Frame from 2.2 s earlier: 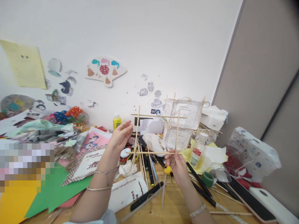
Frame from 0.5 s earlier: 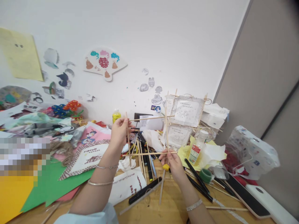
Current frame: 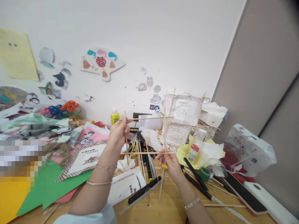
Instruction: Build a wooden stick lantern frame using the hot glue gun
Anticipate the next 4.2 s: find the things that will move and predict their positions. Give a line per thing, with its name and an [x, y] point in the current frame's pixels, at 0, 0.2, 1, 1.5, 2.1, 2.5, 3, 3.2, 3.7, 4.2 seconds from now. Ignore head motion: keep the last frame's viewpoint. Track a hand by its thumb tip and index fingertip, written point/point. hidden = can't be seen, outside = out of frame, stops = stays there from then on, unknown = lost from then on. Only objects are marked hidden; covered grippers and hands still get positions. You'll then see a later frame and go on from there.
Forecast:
square wooden stick frame: [146, 136] [146, 136] [154, 145] [154, 149] [154, 150] [152, 133] [148, 137] stops
left hand: [129, 116]/[129, 121] [128, 116]/[129, 121] [136, 141]/[134, 140] [132, 155]/[135, 152] [133, 157]/[137, 152] [135, 146]/[133, 144] [136, 155]/[137, 147] [137, 158]/[138, 146] stops
right hand: [165, 152]/[161, 153] [165, 153]/[160, 153] [179, 145]/[174, 148] [178, 146]/[174, 150] [180, 146]/[175, 149] [178, 149]/[172, 145] [165, 151]/[161, 150] [167, 150]/[162, 150] stops

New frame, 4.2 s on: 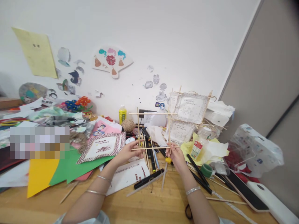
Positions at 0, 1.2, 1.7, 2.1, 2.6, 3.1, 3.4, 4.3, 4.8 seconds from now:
left hand: [143, 152]/[144, 142] [143, 150]/[141, 148] [143, 150]/[142, 152] [143, 149]/[141, 151] [145, 156]/[142, 160] [146, 151]/[144, 155] [146, 150]/[143, 154] [146, 153]/[144, 154] [145, 152]/[146, 147]

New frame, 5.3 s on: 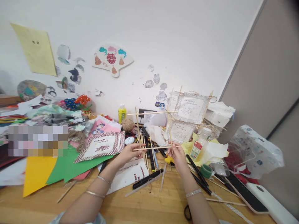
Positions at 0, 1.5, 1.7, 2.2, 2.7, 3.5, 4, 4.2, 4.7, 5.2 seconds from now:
square wooden stick frame: [154, 131] [152, 130] [153, 131] [151, 125] [149, 122] [154, 129] [157, 131] [158, 131] [158, 134] [159, 131]
left hand: [144, 152]/[146, 146] [144, 152]/[144, 148] [145, 152]/[145, 150] [143, 145]/[143, 146] [142, 144]/[142, 145] [144, 149]/[143, 148] [146, 151]/[145, 146] [144, 148]/[143, 148] [145, 154]/[142, 153] [144, 148]/[144, 148]
right hand: [173, 144]/[169, 143] [172, 144]/[169, 143] [172, 143]/[168, 143] [182, 144]/[179, 145] [214, 157]/[214, 151] [178, 141]/[174, 141] [172, 145]/[170, 145] stops

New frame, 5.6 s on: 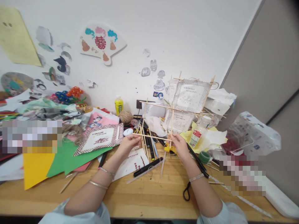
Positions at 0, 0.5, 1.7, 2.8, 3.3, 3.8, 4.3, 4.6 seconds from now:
square wooden stick frame: [158, 121] [154, 125] [145, 136] [141, 134] [138, 134] [135, 137] [125, 139] [123, 140]
left hand: [142, 138]/[141, 138] [141, 138]/[141, 134] [125, 128]/[121, 125] [116, 124]/[115, 122] [105, 129]/[105, 124] [98, 131]/[97, 126] [93, 132]/[91, 128] [92, 132]/[90, 129]
right hand: [171, 136]/[169, 137] [169, 137]/[168, 137] [165, 142]/[163, 143] [164, 149]/[160, 146] [167, 149]/[161, 146] [171, 156]/[163, 147] [185, 150]/[163, 147] [184, 153]/[162, 147]

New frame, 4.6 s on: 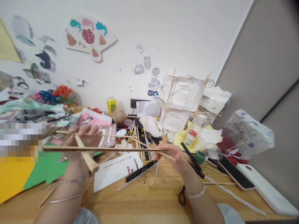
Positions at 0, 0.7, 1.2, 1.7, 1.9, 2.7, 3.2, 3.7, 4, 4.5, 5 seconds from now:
square wooden stick frame: [110, 145] [131, 135] [132, 137] [133, 134] [135, 137] [134, 136] [138, 129] [141, 130] stops
left hand: [72, 137]/[71, 133] [102, 128]/[102, 126] [107, 127]/[106, 130] [105, 126]/[106, 122] [110, 128]/[99, 117] [112, 151]/[117, 141] [109, 136]/[111, 133] [120, 133]/[124, 145] [125, 138]/[131, 146] [122, 133]/[124, 138] [126, 135]/[124, 142]
right hand: [178, 157]/[155, 151] [160, 142]/[156, 145] [160, 140]/[157, 145] [162, 141]/[159, 142] [163, 148]/[159, 145] [161, 150]/[156, 145] [163, 148]/[158, 143] [159, 148]/[155, 144] [162, 147]/[157, 141] [158, 147]/[154, 143] [157, 147]/[154, 144]

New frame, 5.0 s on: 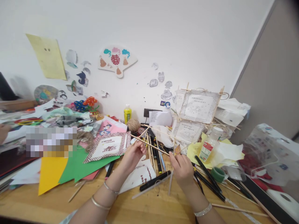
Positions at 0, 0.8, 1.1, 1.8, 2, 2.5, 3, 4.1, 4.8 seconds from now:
square wooden stick frame: [158, 138] [173, 129] [167, 132] [165, 132] [163, 133] [157, 146] [155, 143] [159, 133] [162, 132]
left hand: [144, 142]/[141, 149] [148, 149]/[147, 153] [149, 146]/[151, 147] [154, 151]/[152, 153] [154, 150]/[151, 154] [138, 137]/[140, 136] [134, 135]/[134, 137] [147, 148]/[145, 151] [144, 148]/[147, 147]
right hand: [171, 157]/[168, 153] [192, 146]/[188, 146] [187, 145]/[183, 148] [187, 144]/[182, 151] [185, 144]/[180, 149] [182, 146]/[179, 151] [192, 144]/[176, 144] [177, 149]/[177, 149] [181, 148]/[179, 148]

